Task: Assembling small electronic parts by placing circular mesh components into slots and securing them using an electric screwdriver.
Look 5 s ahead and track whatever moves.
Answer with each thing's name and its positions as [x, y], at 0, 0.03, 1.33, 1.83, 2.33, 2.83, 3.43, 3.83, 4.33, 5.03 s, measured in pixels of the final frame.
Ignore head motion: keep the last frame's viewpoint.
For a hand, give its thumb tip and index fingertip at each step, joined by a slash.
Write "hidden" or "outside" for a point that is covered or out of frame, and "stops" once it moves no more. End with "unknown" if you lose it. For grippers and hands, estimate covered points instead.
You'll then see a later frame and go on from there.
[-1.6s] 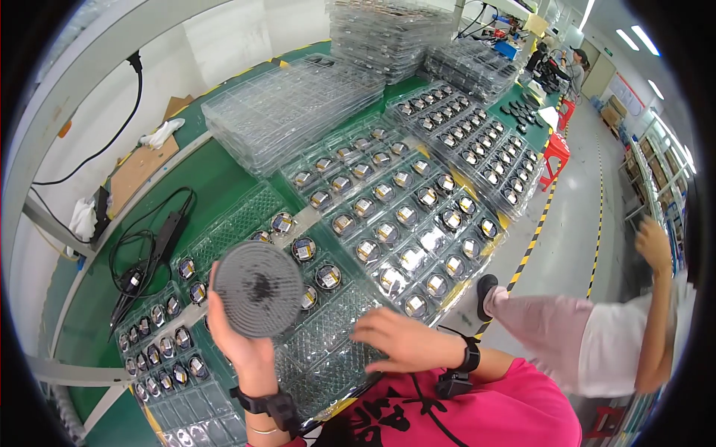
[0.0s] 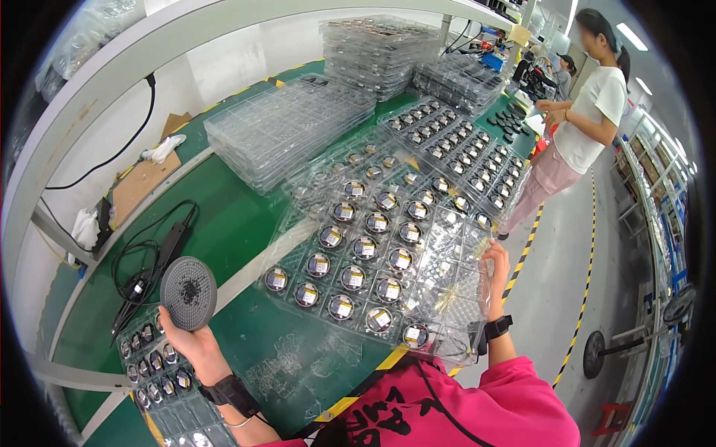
round gray perforated screw tray: [188, 293] [189, 292] [207, 289] [263, 292] [268, 291] [269, 292] [275, 292] [277, 296] [279, 296] [284, 299]
clear plastic tray of round electronic parts: [375, 268] [375, 266] [394, 231] stops
left hand: [157, 307]/[167, 292] [157, 307]/[167, 293] [176, 298]/[185, 286] [226, 285]/[235, 271] [232, 284]/[239, 270] [238, 285]/[241, 271] [245, 293]/[243, 271] [253, 297]/[254, 273] [256, 301]/[265, 282] [259, 302]/[269, 287]
right hand: [480, 263]/[484, 259] [481, 263]/[486, 259] [473, 279]/[468, 269] [467, 279]/[472, 270] [479, 273]/[470, 272] [470, 274]/[464, 271] [468, 275]/[464, 273] [463, 276]/[461, 270] [464, 276]/[459, 270] [471, 280]/[464, 274]

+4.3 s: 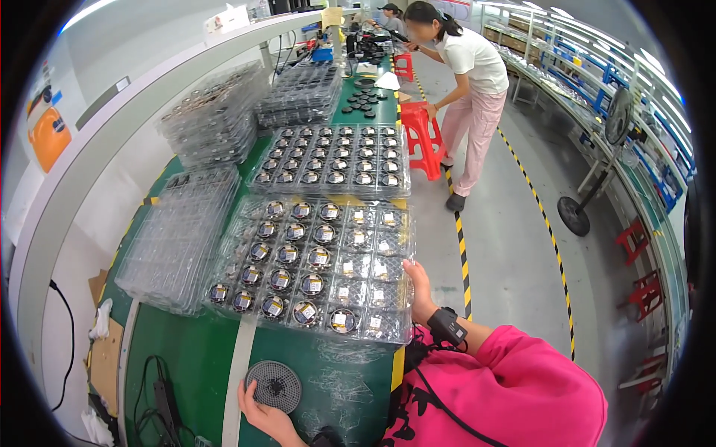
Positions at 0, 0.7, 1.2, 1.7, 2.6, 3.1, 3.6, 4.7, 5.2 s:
right hand: [406, 263]/[399, 260] [414, 260]/[406, 258] [417, 260]/[408, 256] [417, 259]/[410, 255] [415, 261]/[412, 255] [415, 261]/[412, 255] stops

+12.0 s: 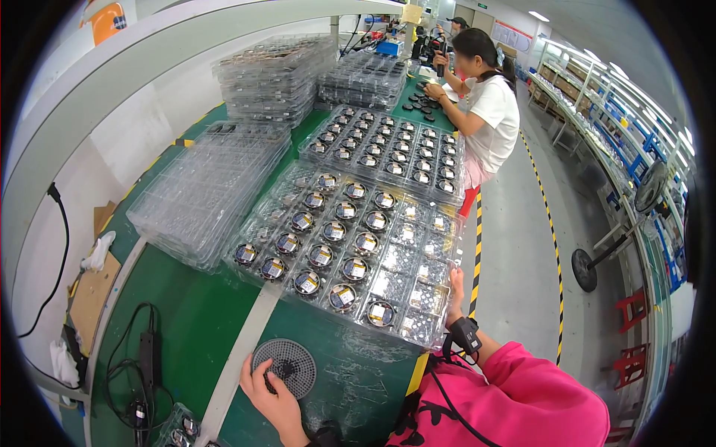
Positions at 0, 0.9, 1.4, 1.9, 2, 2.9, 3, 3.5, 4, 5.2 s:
right hand: [453, 270]/[447, 262] [453, 271]/[447, 263] [452, 270]/[446, 262] [435, 286]/[432, 281] [419, 323]/[415, 314] [428, 364]/[433, 350] [439, 361]/[445, 348] [464, 356]/[470, 344] [486, 360]/[491, 351] [163, 383]/[151, 372]

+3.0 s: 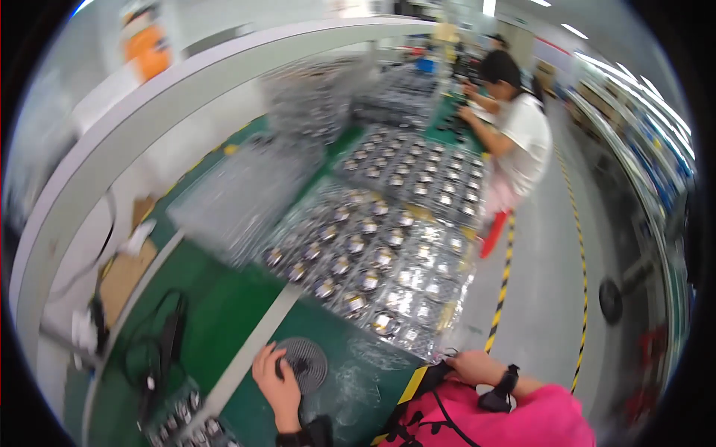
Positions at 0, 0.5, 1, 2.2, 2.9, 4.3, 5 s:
black power cord with plug: [143, 353] [143, 353] [143, 353] [151, 346] [153, 332] [166, 236] [159, 227]
left hand: [283, 363]/[282, 354] [282, 361]/[283, 352] [283, 359]/[284, 351] [194, 352]/[189, 353] [208, 332]/[202, 328] [207, 337]/[204, 331] [204, 339]/[200, 333]
right hand: [444, 380]/[452, 368] [469, 378]/[478, 367] [492, 386]/[499, 377] [178, 361]/[170, 351] [149, 327]/[148, 326] [166, 120]/[167, 138] [156, 113]/[156, 130]

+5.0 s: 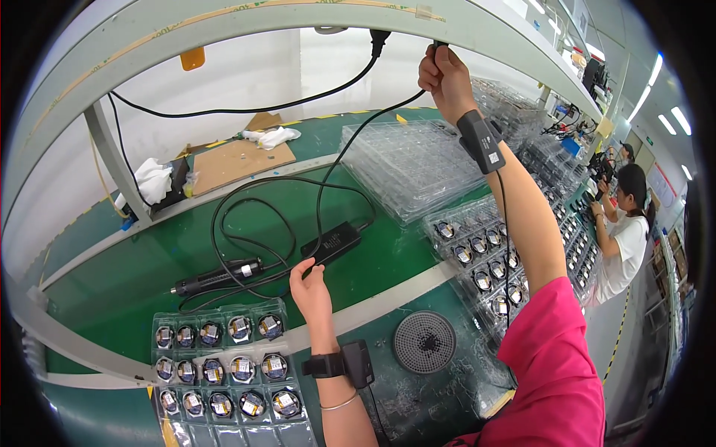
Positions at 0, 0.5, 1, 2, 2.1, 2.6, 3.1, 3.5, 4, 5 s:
black electric screwdriver: [219, 277] [219, 277] [219, 277] [219, 277] [219, 277] [219, 277] [219, 277] [219, 277] [226, 269] [569, 258]
black power adapter brick: [331, 244] [331, 244] [331, 244] [331, 244] [331, 244] [344, 208] stops
black power cord with plug: [358, 134] [358, 129] [367, 123] [420, 144] stops
left hand: [315, 268]/[312, 259] [318, 262]/[317, 254] [315, 268]/[309, 262] [311, 259]/[286, 243] [303, 261]/[279, 248] [292, 271]/[290, 265] [275, 280]/[274, 275] [279, 276]/[278, 270] [260, 288]/[256, 285] [514, 379]/[516, 371]
right hand: [438, 44]/[428, 56] [446, 63]/[449, 63] [336, 186]/[319, 170] [313, 163]/[319, 149] [299, 194]/[297, 159] [332, 213]/[326, 186] [310, 272]/[306, 269] [302, 171]/[314, 164] [261, 270]/[250, 244] [553, 242]/[545, 231]

